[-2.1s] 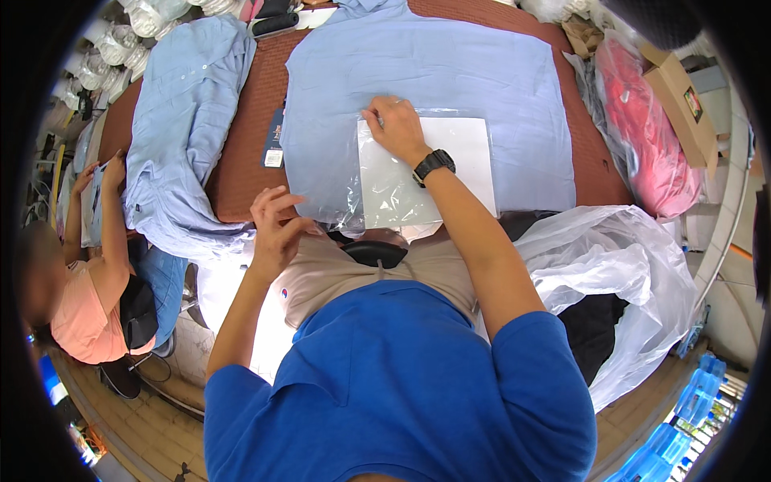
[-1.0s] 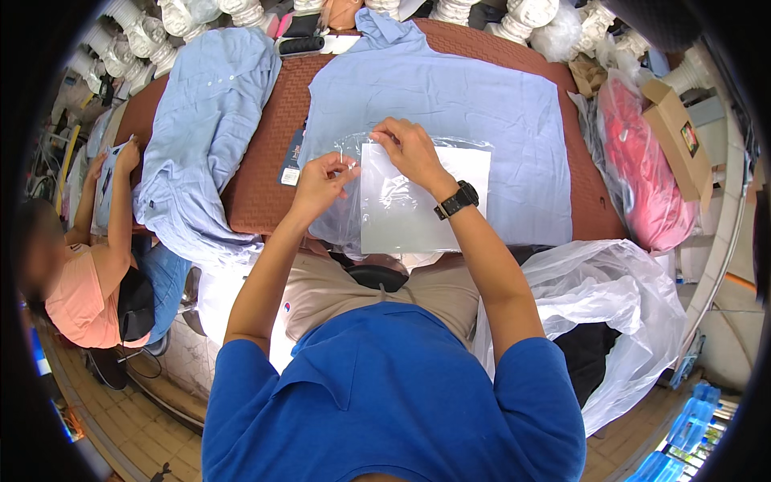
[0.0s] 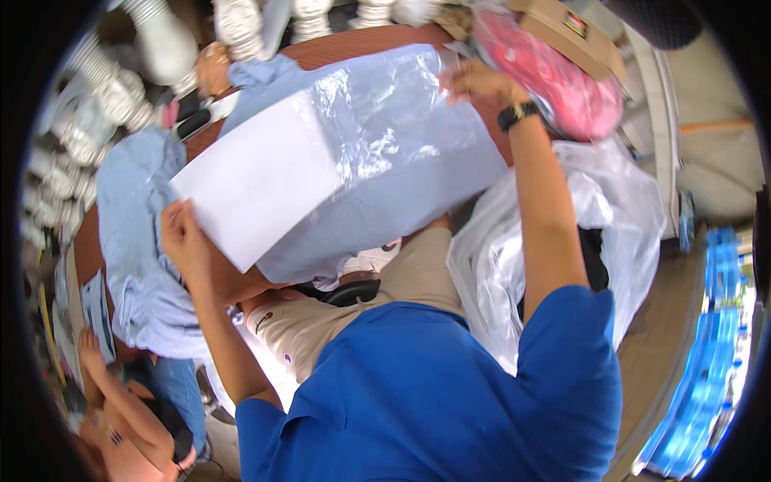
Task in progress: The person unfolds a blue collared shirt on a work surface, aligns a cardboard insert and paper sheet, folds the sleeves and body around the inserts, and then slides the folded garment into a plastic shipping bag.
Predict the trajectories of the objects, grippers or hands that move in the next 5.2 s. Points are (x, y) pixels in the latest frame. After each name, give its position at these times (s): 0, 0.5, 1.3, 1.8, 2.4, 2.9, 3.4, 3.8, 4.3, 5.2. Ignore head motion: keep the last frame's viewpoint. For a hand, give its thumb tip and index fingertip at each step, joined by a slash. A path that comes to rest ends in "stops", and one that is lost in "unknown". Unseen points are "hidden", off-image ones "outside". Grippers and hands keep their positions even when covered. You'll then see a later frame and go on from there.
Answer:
clear plastic bag: (383, 118) (652, 155) (630, 305) (581, 252) (609, 259) (567, 284) (561, 288) (555, 279) (553, 308) hidden
white and tan cardboard insert: (258, 181) (279, 182) (300, 198) (303, 199) (303, 199) (303, 199) (303, 199) (303, 199) (293, 196) (248, 128)
left hand: (187, 204)/(187, 205) (212, 207)/(211, 208) (270, 174)/(244, 159) (509, 332)/(532, 319) (553, 282)/(573, 269) (543, 374)/(555, 372) (530, 366)/(559, 368) (486, 238)/(504, 227) (264, 237)/(251, 225) (188, 190)/(190, 174)
right hand: (443, 84)/(438, 81) (676, 215)/(670, 201) (678, 329)/(670, 322) (638, 268)/(633, 263) (667, 265)/(663, 260) (609, 241)/(607, 235) (586, 220)/(584, 217) (598, 227)/(599, 220) (420, 177)/(417, 165) (332, 74)/(316, 72)

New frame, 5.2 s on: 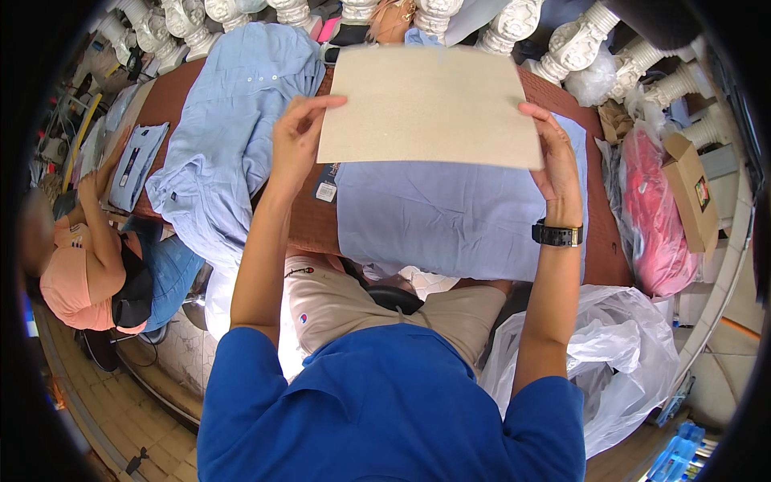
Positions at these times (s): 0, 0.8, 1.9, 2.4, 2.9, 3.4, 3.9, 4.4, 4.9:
white and tan cardboard insert: (430, 108) (406, 153) stops
left hand: (328, 117)/(340, 103) (349, 155)/(357, 138) (349, 159)/(353, 141) (348, 158)/(352, 138) (347, 158)/(351, 137) (347, 158)/(350, 139) (353, 162)/(351, 138) (357, 160)/(360, 138) (366, 155)/(366, 136)
right hand: (530, 121)/(517, 107) (454, 179)/(460, 161) (401, 187)/(406, 162) (400, 187)/(404, 163) (441, 179)/(459, 158) (441, 182)/(458, 161) stops

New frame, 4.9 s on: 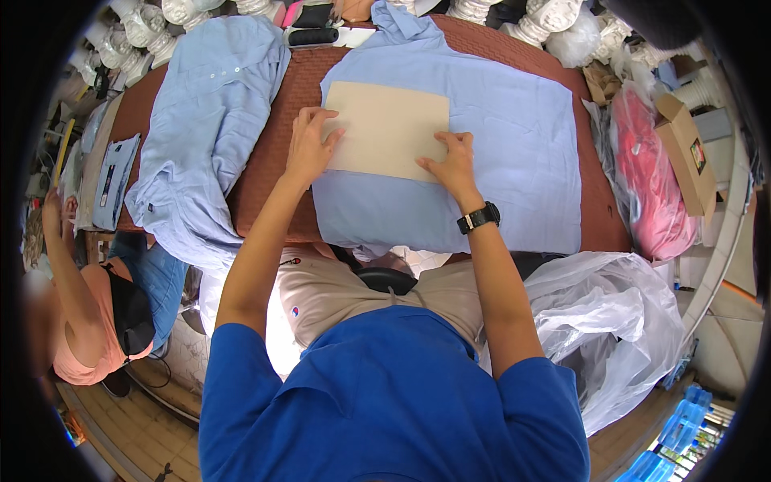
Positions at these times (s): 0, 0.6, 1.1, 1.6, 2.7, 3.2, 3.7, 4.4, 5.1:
white and tan cardboard insert: (387, 130) (384, 131) (385, 133) (388, 132) (344, 99) (349, 91) stops
light blue collared shirt: (458, 149) (458, 149) (458, 149) (458, 149) (466, 147) (458, 130) (462, 128) (463, 126) (455, 128)
left hand: (341, 135)/(339, 116) (322, 138)/(318, 124) (330, 139)/(328, 121) (371, 165)/(374, 147) (360, 129)/(363, 122) (357, 134)/(356, 121) (355, 126)/(352, 117) (356, 129)/(359, 116) (349, 125)/(346, 116)
right hand: (422, 160)/(439, 135) (424, 162)/(439, 136) (424, 163)/(440, 136) (422, 164)/(438, 146) (411, 75)/(391, 93) (515, 237)/(520, 230) (575, 163)/(575, 162) (578, 182)/(578, 188) (575, 186)/(581, 186)

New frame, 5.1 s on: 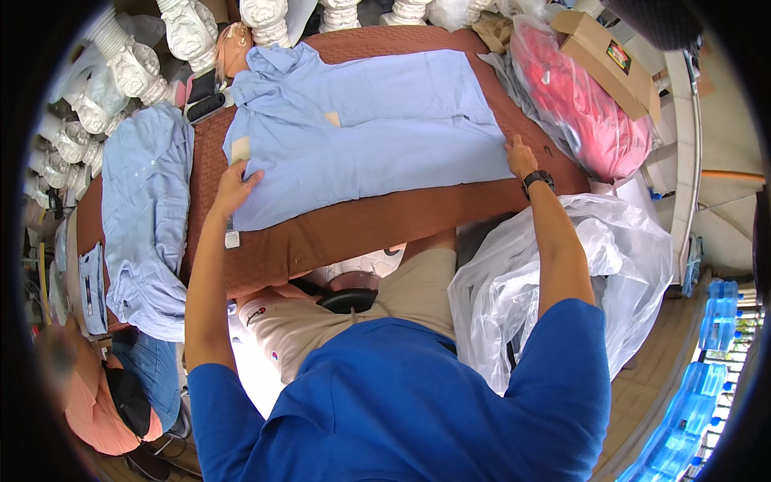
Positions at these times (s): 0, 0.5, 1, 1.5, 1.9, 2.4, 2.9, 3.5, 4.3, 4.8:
light blue collared shirt: (361, 135) (363, 134) (359, 133) (349, 131) (344, 132) (337, 138) (331, 140) (351, 137) stops
right hand: (505, 141)/(512, 139) (481, 125)/(482, 118) (445, 112)/(448, 98) (322, 176)/(317, 160) (290, 129)/(290, 99) (271, 87)/(277, 73) (254, 63)/(259, 62) (413, 140)/(426, 137) (397, 136)/(397, 111) (427, 126)/(426, 108)

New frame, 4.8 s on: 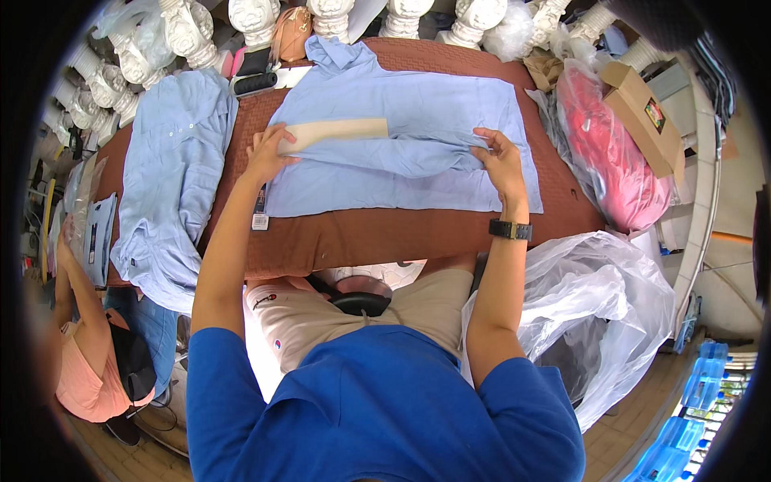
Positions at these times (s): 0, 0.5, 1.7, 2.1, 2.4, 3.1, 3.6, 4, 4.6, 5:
light blue collared shirt: (400, 145) (399, 144) (390, 142) (395, 168) (400, 168) (407, 168) (405, 169) (403, 165) (392, 162) (395, 163)
left hand: (295, 163)/(291, 142) (293, 164)/(293, 143) (312, 154)/(312, 139) (308, 156)/(304, 142) (306, 154)/(302, 140) (305, 152)/(302, 139) (303, 156)/(300, 142) (294, 158)/(301, 141) (268, 131)/(272, 120) (272, 125)/(283, 111)
right hand: (472, 151)/(474, 133) (405, 147)/(407, 128) (357, 69)/(362, 62) (482, 116)/(468, 106) (489, 108)/(484, 102) (527, 155)/(535, 153) (527, 139)/(535, 138) (321, 158)/(327, 138) (322, 137)/(323, 125) (328, 148)/(332, 129)

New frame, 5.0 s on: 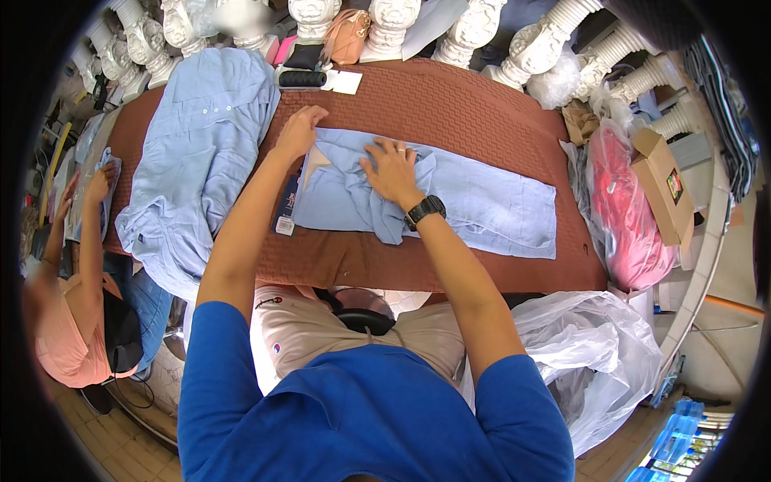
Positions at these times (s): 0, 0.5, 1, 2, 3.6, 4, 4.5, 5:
left hand: (308, 126)/(322, 114) (298, 132)/(309, 126) (312, 135)/(316, 129) (355, 170)/(356, 159) (464, 198)/(469, 166) (493, 217)/(496, 194) (486, 193)/(476, 162) (504, 250)/(515, 237)
right hand: (364, 163)/(370, 145) (331, 168)/(329, 158) (373, 153)/(372, 141) (444, 115)/(445, 113) (535, 214)/(559, 217) (543, 219)/(550, 208) (514, 182)/(517, 174) (508, 182)/(520, 184)

